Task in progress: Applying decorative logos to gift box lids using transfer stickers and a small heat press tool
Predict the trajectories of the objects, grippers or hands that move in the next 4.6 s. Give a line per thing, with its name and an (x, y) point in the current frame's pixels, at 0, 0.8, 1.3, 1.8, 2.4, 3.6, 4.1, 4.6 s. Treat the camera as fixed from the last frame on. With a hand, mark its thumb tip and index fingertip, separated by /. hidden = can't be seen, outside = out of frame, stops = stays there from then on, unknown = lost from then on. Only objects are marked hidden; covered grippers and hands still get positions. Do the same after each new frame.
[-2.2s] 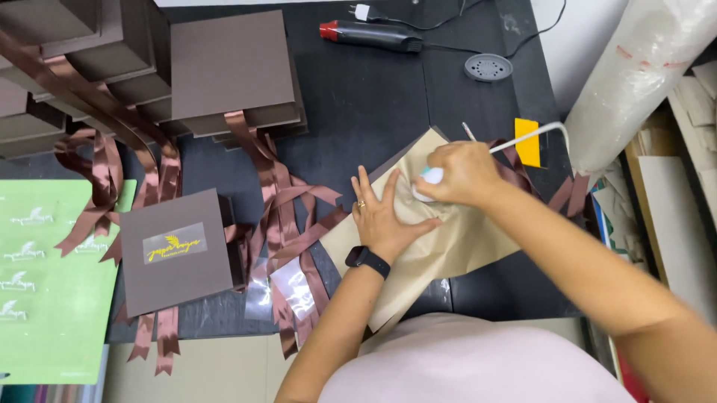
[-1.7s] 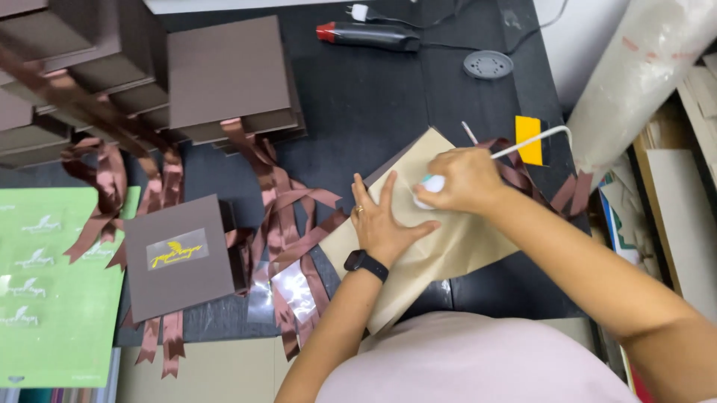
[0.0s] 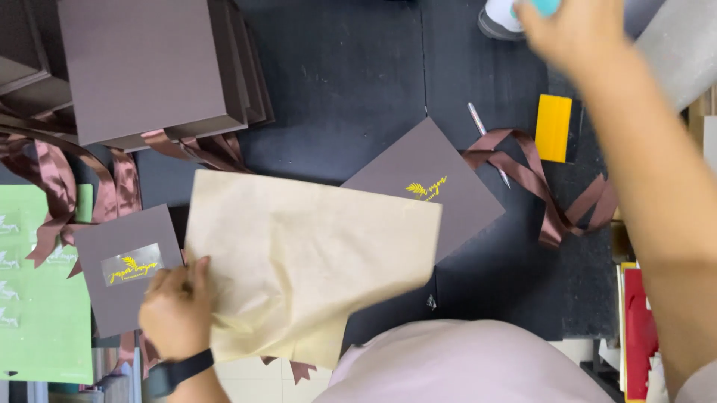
tan protective sheet: (300, 260) (273, 267) (270, 265) (270, 268) (272, 285) stops
brown gift box with gold logo: (428, 188) (421, 188) (424, 189) (421, 191) (427, 191) (186, 233) outside outside
left hand: (206, 260)/(195, 283) (417, 258)/(419, 229) (374, 242)/(354, 206) (368, 248)/(355, 222) (403, 260)/(370, 234) (113, 328)/(95, 290) outside outside
right hand: (517, 23)/(536, 17) (428, 251)/(429, 198) (425, 248)/(424, 198) (422, 229)/(425, 182) (441, 222)/(454, 175) (255, 319)/(279, 220) (202, 368)/(182, 357) (183, 401)/(180, 371)

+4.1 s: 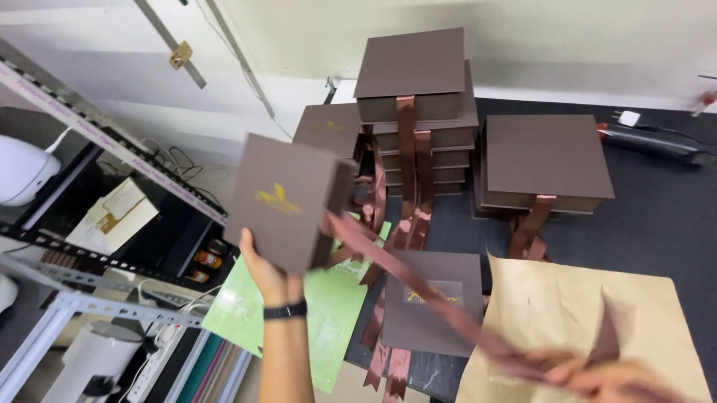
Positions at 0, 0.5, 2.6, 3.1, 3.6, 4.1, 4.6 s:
tan protective sheet: (583, 336) (583, 336) (603, 384) stops
brown gift box with gold logo: (286, 201) (313, 129) (330, 149) stops
brown gift box with ribbon: (546, 159) (546, 159) hidden hidden outside outside outside
left hand: (246, 230)/(260, 211) (284, 134)/(291, 162) outside/(642, 370) (428, 337)/(415, 326) (312, 311)/(281, 301) (263, 306)/(261, 303) unknown
right hand: (620, 399)/(580, 383) outside unknown

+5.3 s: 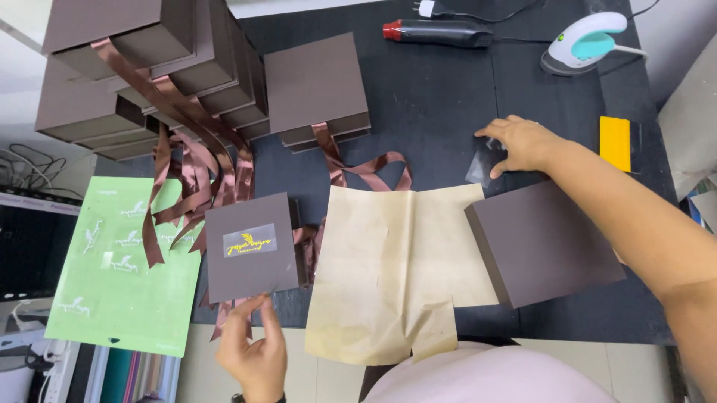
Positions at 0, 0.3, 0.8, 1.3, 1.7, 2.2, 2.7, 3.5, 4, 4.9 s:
brown gift box with ribbon: (546, 241) (546, 241) (546, 241) (546, 241) (546, 241) (546, 241) (546, 241) (546, 221) (526, 190) (512, 190)
gold logo transfer sticker: (280, 300) (321, 261) (324, 265) (329, 278) (334, 255) (507, 247) (602, 212) (551, 210) (550, 178) (523, 183)
clear plastic backing films: (485, 163) (485, 159) (485, 158) (345, 172) (332, 203) stops
left hand: (263, 302)/(262, 301) (304, 291)/(304, 288) (309, 295)/(310, 292) (308, 295)/(304, 293) (321, 275)/(311, 271) (473, 258)/(466, 248) (549, 220)/(546, 213) (552, 285)/(527, 224) (518, 234)/(490, 204) (514, 237)/(501, 212)
right hand: (493, 178)/(476, 136) (495, 175)/(473, 133) (491, 172)/(477, 140) (357, 169)/(366, 155) (364, 198)/(361, 172) (532, 246)/(533, 236) (626, 218)/(624, 208) (584, 209)/(581, 199) (590, 169)/(585, 162) (551, 183)/(549, 174)

